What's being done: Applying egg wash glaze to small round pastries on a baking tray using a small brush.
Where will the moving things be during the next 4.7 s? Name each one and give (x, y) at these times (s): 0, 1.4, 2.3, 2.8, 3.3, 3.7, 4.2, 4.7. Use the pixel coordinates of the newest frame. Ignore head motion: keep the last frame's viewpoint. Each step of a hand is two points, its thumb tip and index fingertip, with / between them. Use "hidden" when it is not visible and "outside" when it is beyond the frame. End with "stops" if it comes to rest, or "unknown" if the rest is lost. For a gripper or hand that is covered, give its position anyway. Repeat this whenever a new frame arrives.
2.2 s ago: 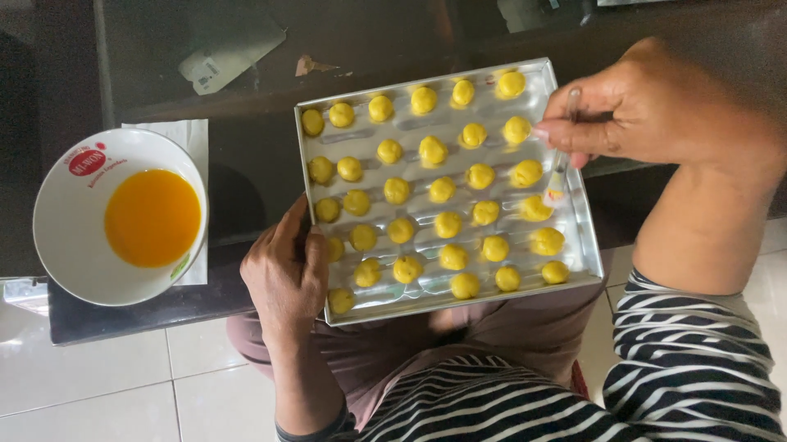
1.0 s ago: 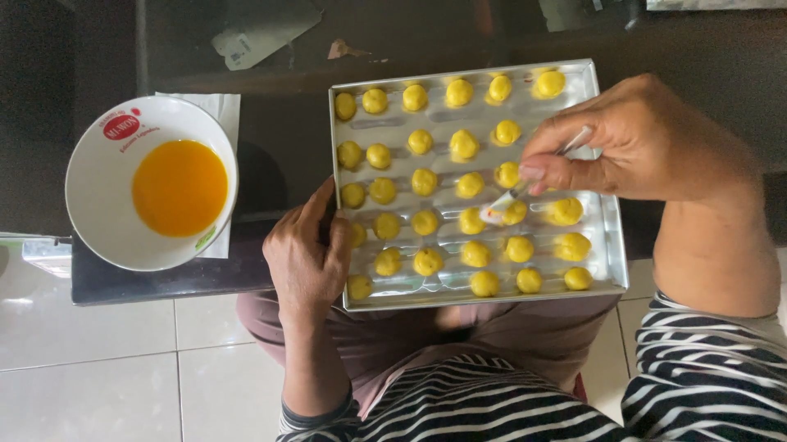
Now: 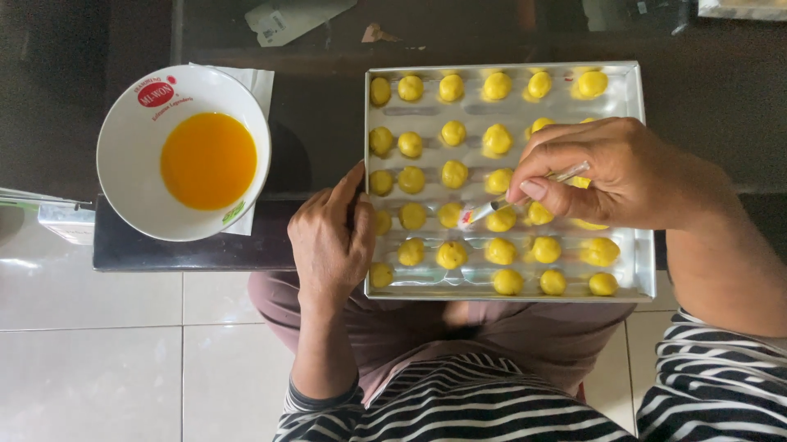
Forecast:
small pastry brush: (524, 194) (459, 212) (479, 229) (443, 257) (515, 220) (522, 246) (563, 214) (569, 219)
right hand: (531, 195)/(524, 196) (467, 229)/(448, 216) (494, 239)/(477, 232) (469, 273)/(438, 265) (527, 225)/(514, 225) (535, 259)/(519, 253) (570, 221)/(558, 213) (572, 225)/(561, 211)

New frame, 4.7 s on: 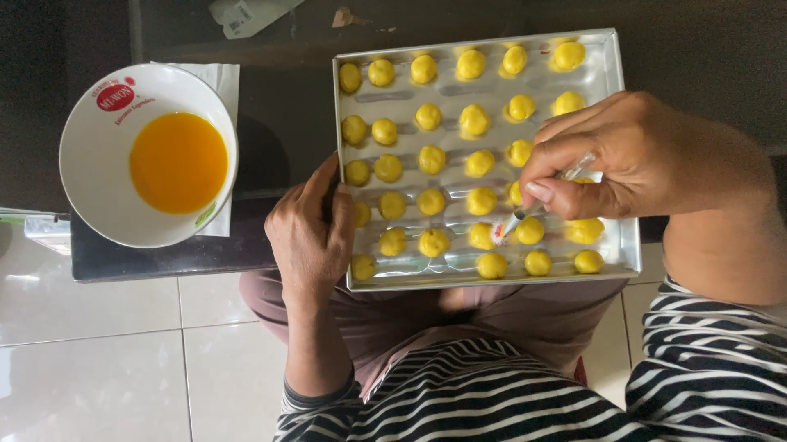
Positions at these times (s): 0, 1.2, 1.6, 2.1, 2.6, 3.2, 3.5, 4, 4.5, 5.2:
small pastry brush: (544, 196) (573, 232) (569, 237) (601, 230) (618, 193) (633, 166) (632, 154) (636, 101) (645, 102) (648, 75)
right hand: (546, 202)/(536, 189) (584, 243)/(569, 231) (571, 249)/(577, 242) (597, 233)/(612, 236) (616, 191)/(610, 180) (646, 170)/(628, 143) (635, 142)/(625, 131) (638, 78)/(642, 70) (644, 85)/(648, 78) (650, 57)/(656, 57)

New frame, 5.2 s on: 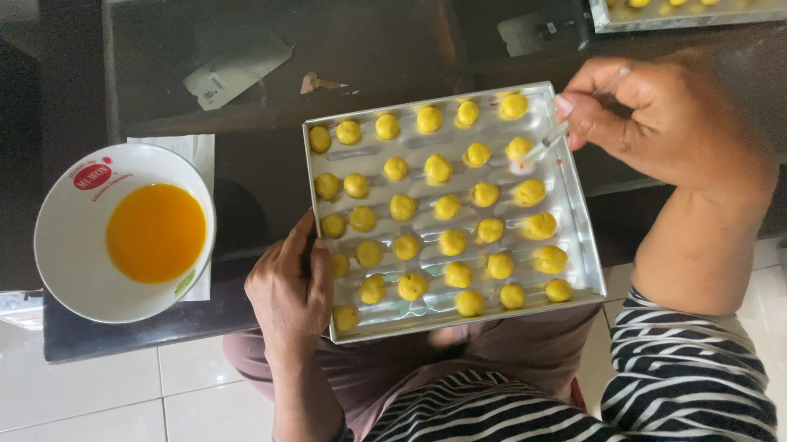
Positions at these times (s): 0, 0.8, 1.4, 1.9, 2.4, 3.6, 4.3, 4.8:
small pastry brush: (569, 122) (580, 108) (563, 71) (561, 88) (577, 70) (525, 98) (511, 131) (522, 126)
right hand: (568, 107)/(573, 106) (575, 90)/(586, 93) (563, 65)/(567, 63) (563, 78)/(565, 78) (576, 56)/(583, 58) (522, 90)/(527, 86) (507, 118)/(514, 120) (517, 110)/(521, 111)

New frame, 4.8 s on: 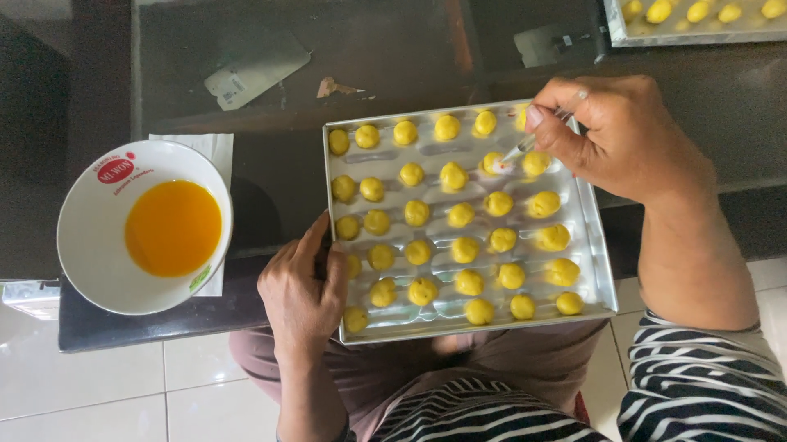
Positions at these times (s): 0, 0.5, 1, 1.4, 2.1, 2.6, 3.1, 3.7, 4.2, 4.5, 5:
small pastry brush: (539, 133) (532, 170) (541, 159) (532, 176) (512, 216) (518, 214) (522, 237) (537, 281) (533, 278) (498, 281) (504, 261)
right hand: (534, 117)/(539, 118) (525, 163)/(528, 156) (536, 150)/(536, 137) (527, 179)/(524, 160) (503, 225)/(503, 209) (511, 224)/(515, 213) (518, 257)/(509, 234) (541, 306)/(524, 297) (538, 298)/(524, 290) (497, 300)/(491, 289) (505, 285)/(495, 268)

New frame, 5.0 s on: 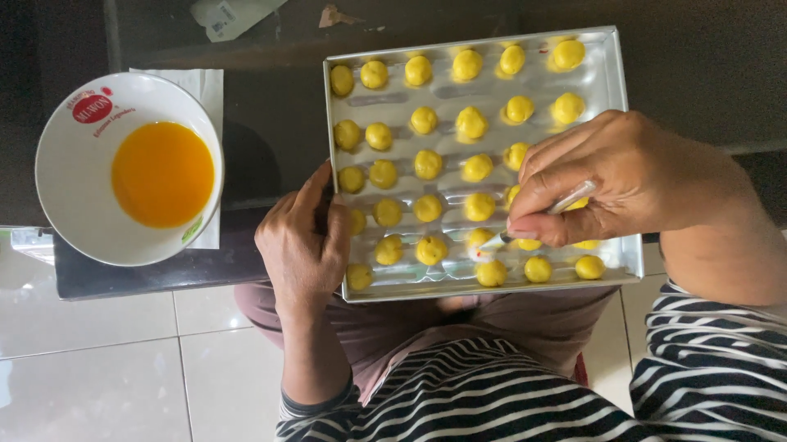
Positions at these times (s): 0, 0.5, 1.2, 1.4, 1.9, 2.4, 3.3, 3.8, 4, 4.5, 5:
small pastry brush: (532, 221) (537, 222) (536, 191) (518, 193) (537, 142) (542, 145) (520, 99) (526, 118) (518, 120) (534, 87) (525, 55)
right hand: (532, 247)/(522, 228) (531, 247)/(527, 227) (521, 205)/(534, 190) (506, 212)/(511, 190) (517, 141)/(540, 136) (520, 140)/(541, 138) (511, 95)/(517, 92) (508, 115)/(526, 113) (507, 120)/(518, 115) (523, 82)/(535, 71) (521, 57)/(525, 46)

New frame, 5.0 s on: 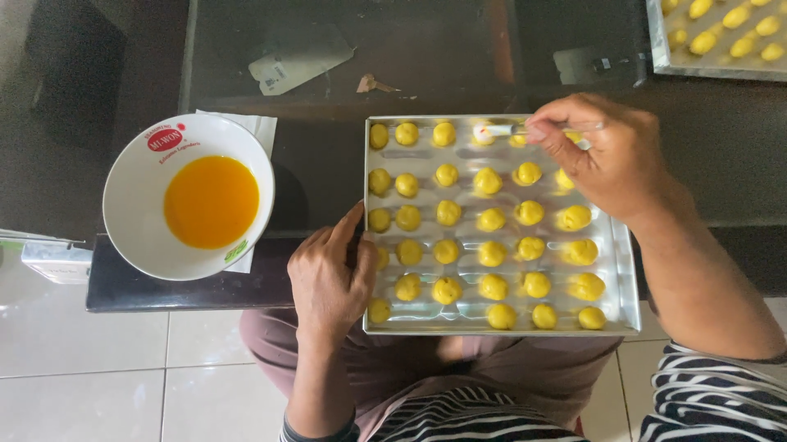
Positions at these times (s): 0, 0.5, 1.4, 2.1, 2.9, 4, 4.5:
small pastry brush: (537, 129) (538, 132) (496, 149) (501, 158) (509, 132) (513, 169) (495, 167)
right hand: (533, 130)/(538, 122) (532, 132)/(539, 124) (493, 153)/(494, 149) (501, 162)/(500, 158) (503, 134)/(503, 134) (503, 170)/(510, 166) (492, 175)/(493, 167)

